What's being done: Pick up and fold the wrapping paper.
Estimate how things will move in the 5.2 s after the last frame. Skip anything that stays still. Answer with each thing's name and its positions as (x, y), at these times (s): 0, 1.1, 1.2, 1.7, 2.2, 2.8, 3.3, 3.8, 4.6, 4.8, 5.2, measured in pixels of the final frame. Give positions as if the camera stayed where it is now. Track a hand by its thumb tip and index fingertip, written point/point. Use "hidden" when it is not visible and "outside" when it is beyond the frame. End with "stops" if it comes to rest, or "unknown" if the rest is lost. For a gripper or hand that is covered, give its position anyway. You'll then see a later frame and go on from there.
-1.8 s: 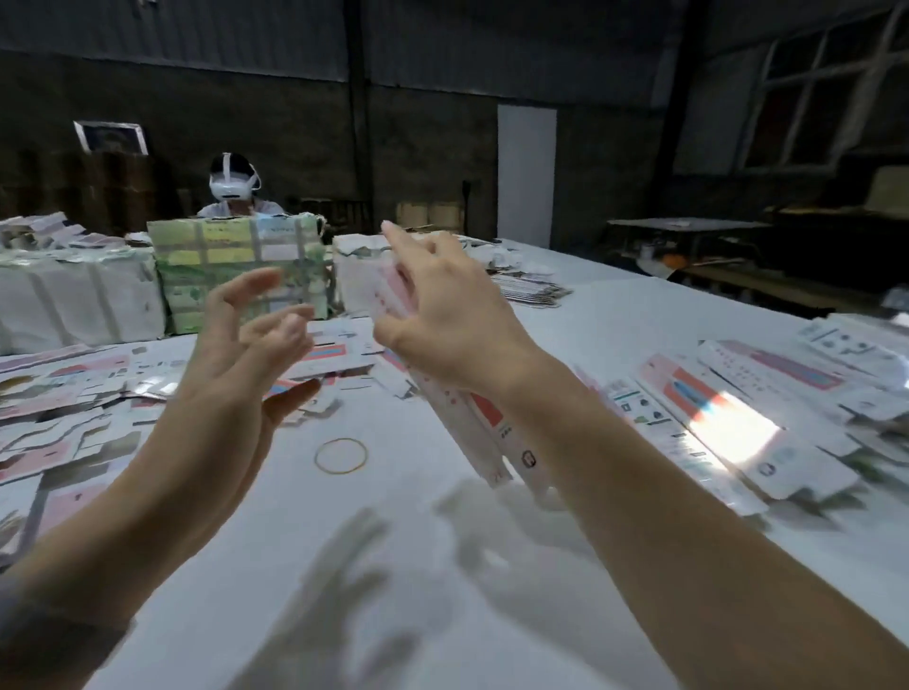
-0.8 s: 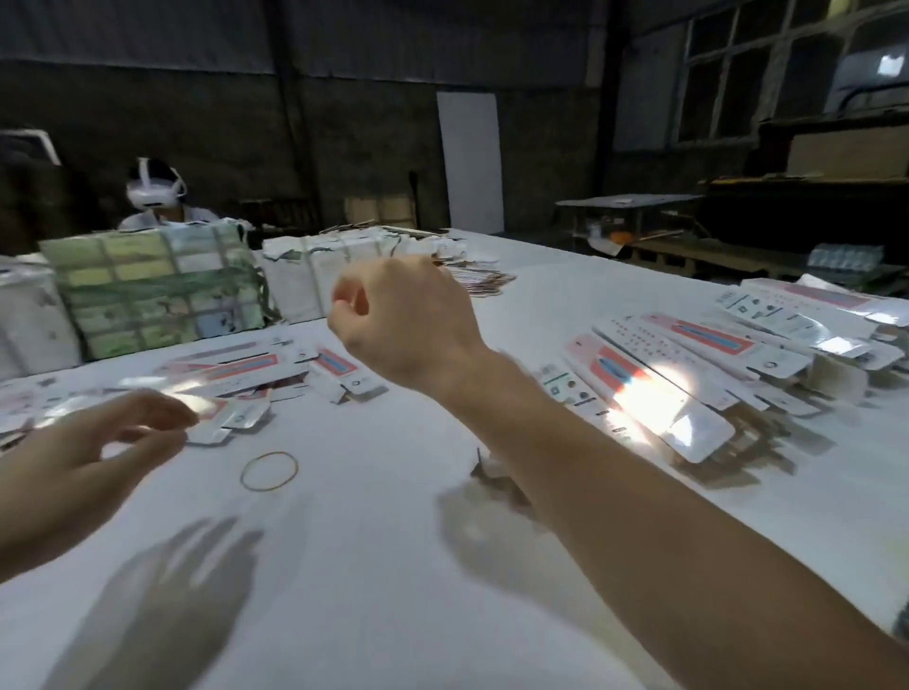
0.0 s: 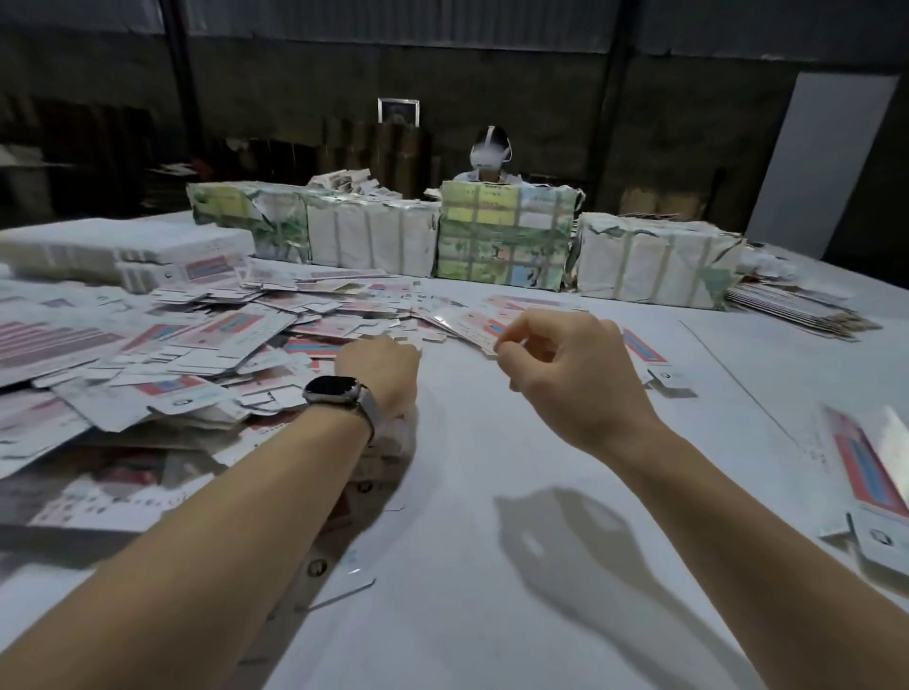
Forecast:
white and pink printed paper carton: hidden (575, 354) (579, 358) (649, 361) (641, 389) (657, 392) (667, 400) (652, 411) (653, 416) (657, 418) (648, 429)
left hand: (391, 377)/(395, 363) (546, 259)/(591, 233) (545, 259)/(594, 239) (588, 270)/(582, 217) (570, 287)/(572, 237) (588, 265)/(585, 241) (606, 289)/(601, 256) (598, 290)/(601, 246) (611, 302)/(610, 229) (626, 309)/(623, 227) (625, 316)/(632, 234)
right hand: (506, 345)/(497, 359) (583, 263)/(604, 220) (584, 265)/(600, 222) (615, 239)/(657, 211) (606, 257)/(607, 228) (617, 253)/(597, 249) (636, 282)/(624, 222) (637, 257)/(632, 277) (624, 260)/(592, 253) (634, 271)/(605, 267) (634, 284)/(648, 300)

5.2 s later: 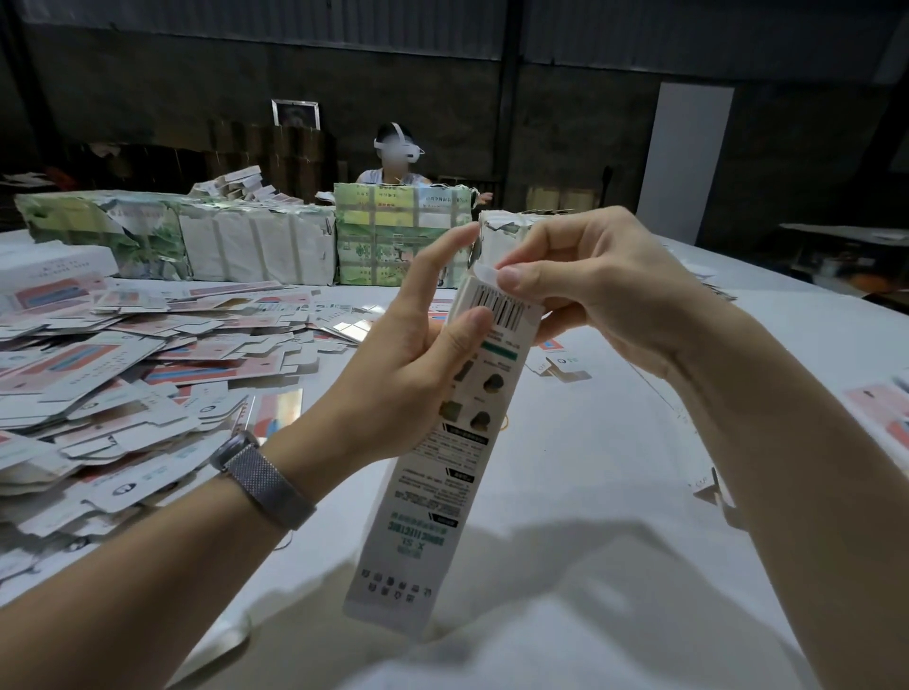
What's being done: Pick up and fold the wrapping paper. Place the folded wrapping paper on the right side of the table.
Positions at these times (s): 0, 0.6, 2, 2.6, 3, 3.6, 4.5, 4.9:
white and pink printed paper carton: (454, 438) (446, 417) (451, 426) (633, 392) outside (857, 405) stops
left hand: (487, 310)/(485, 225) (446, 268)/(456, 236) (446, 253)/(446, 256) (480, 275)/(495, 251) (423, 338)/(441, 326) (421, 309)/(454, 303) (252, 419)/(262, 402) (241, 396)/(270, 381)
right hand: (496, 276)/(510, 291) (483, 251)/(460, 242) (461, 245)/(447, 243) (523, 291)/(524, 250) (891, 377)/(867, 351) (589, 296)/(603, 326) (407, 342)/(435, 375) (406, 340)/(429, 372)

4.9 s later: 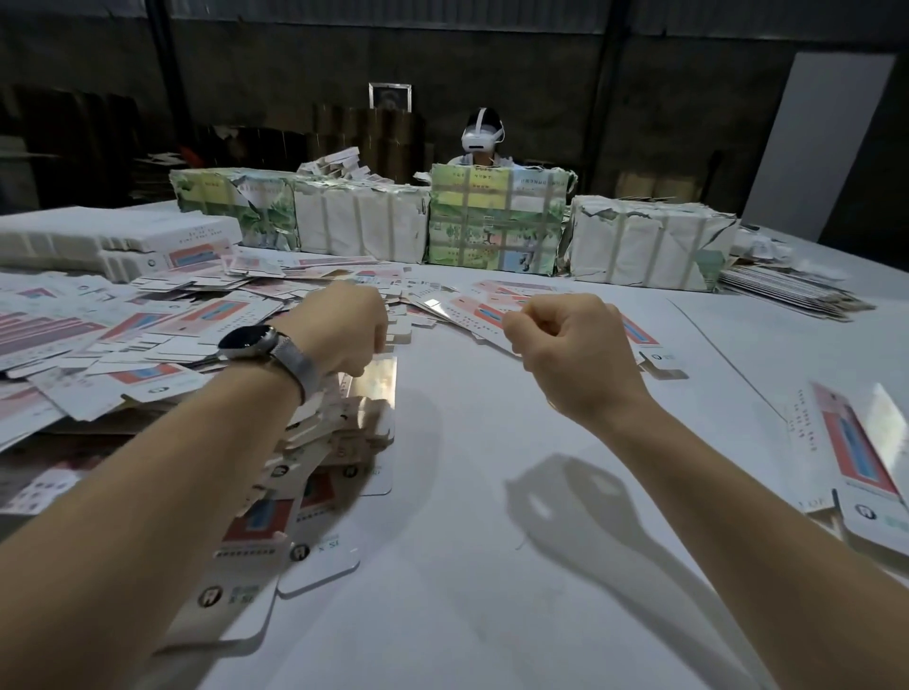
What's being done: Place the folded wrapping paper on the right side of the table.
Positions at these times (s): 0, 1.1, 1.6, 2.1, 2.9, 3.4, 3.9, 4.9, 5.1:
white and pink printed paper carton: (324, 405) hidden (500, 300) (535, 350) (537, 337) (544, 330) (520, 360) (554, 370) (559, 376)
left hand: (351, 357)/(375, 346) (476, 237)/(484, 211) (533, 178)/(551, 141) (593, 303)/(546, 237) (583, 280)/(572, 212) (550, 301)/(580, 256) (546, 252)/(587, 302) (575, 231)/(558, 196) (574, 221)/(565, 230)
right hand: (515, 317)/(531, 350) (422, 335)/(465, 223) (516, 235)/(583, 137) (606, 219)/(617, 174) (582, 219)/(582, 178) (575, 242)/(560, 183) (553, 236)/(563, 235) (598, 208)/(580, 182) (601, 210)/(564, 222)

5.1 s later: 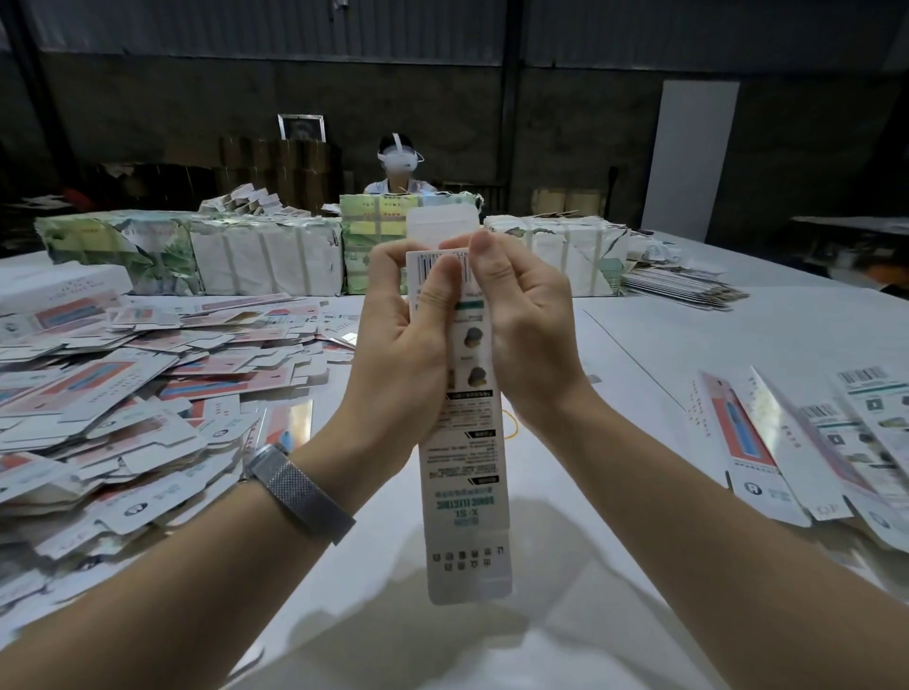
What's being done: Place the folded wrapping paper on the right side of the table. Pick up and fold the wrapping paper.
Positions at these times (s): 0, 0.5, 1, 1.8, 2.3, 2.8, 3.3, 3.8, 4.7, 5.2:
white and pink printed paper carton: (460, 408) (462, 415) (474, 425) (452, 426) (447, 420) (438, 421) (447, 427) (435, 429) (647, 375) outside
left hand: (449, 254)/(445, 262) (448, 270)/(458, 246) (454, 273)/(437, 222) (458, 284)/(445, 229) (460, 291)/(451, 228) (469, 296)/(471, 235) (455, 273)/(460, 247) (463, 271)/(465, 256) (470, 237)/(515, 241) unknown
right hand: (479, 239)/(447, 253) (482, 240)/(472, 255) (487, 248)/(490, 209) (466, 262)/(441, 258) (477, 254)/(449, 259) (472, 248)/(469, 262) (481, 247)/(468, 267) (466, 250)/(480, 275) (501, 296)/(518, 207) (877, 378)/(875, 359)

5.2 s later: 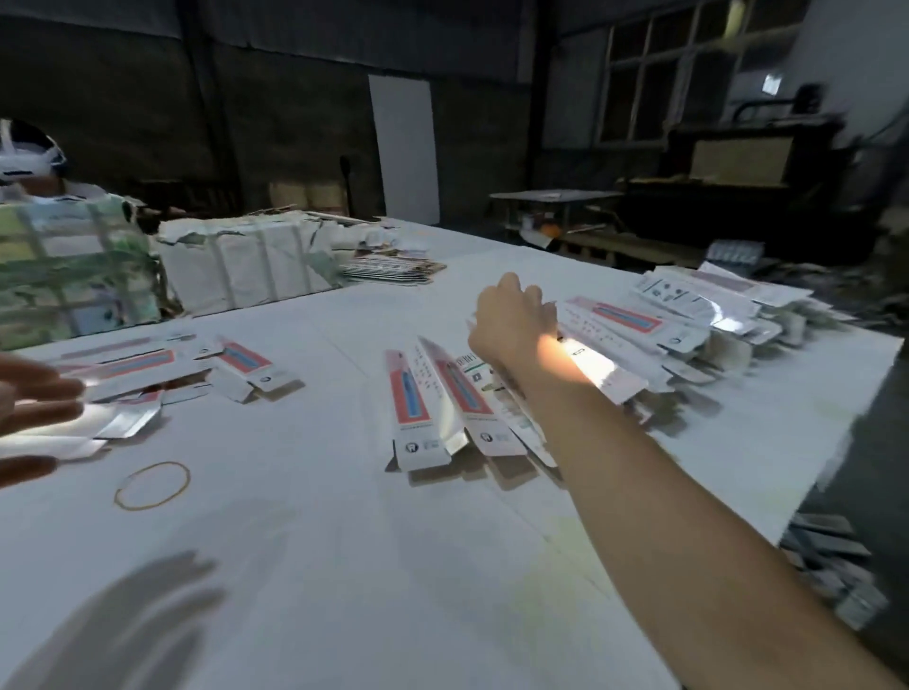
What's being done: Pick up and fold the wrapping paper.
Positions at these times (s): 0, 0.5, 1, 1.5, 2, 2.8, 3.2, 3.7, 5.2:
white and pink printed paper carton: (547, 373) (213, 434) stops
right hand: (485, 323)/(485, 308) (235, 295)/(262, 320) outside outside outside outside outside outside outside

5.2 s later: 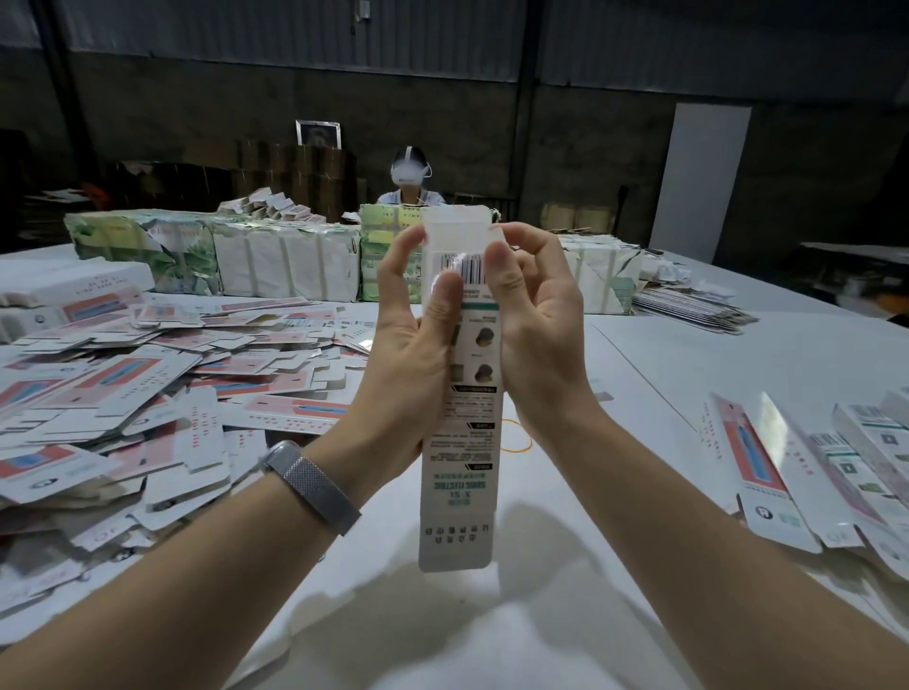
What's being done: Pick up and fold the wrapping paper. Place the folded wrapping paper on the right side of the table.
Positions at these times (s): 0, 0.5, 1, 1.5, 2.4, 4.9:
white and pink printed paper carton: (463, 394) (488, 404) (482, 422) (468, 432) (451, 429) outside
left hand: (451, 274)/(434, 220) (448, 274)/(464, 253) (463, 280)/(470, 234) (471, 286)/(469, 243) (466, 291)/(459, 223) unknown
right hand: (488, 246)/(489, 237) (497, 242)/(480, 262) (495, 256)/(498, 216) (479, 265)/(455, 263) (500, 251)/(464, 256) (580, 331)/(569, 332)

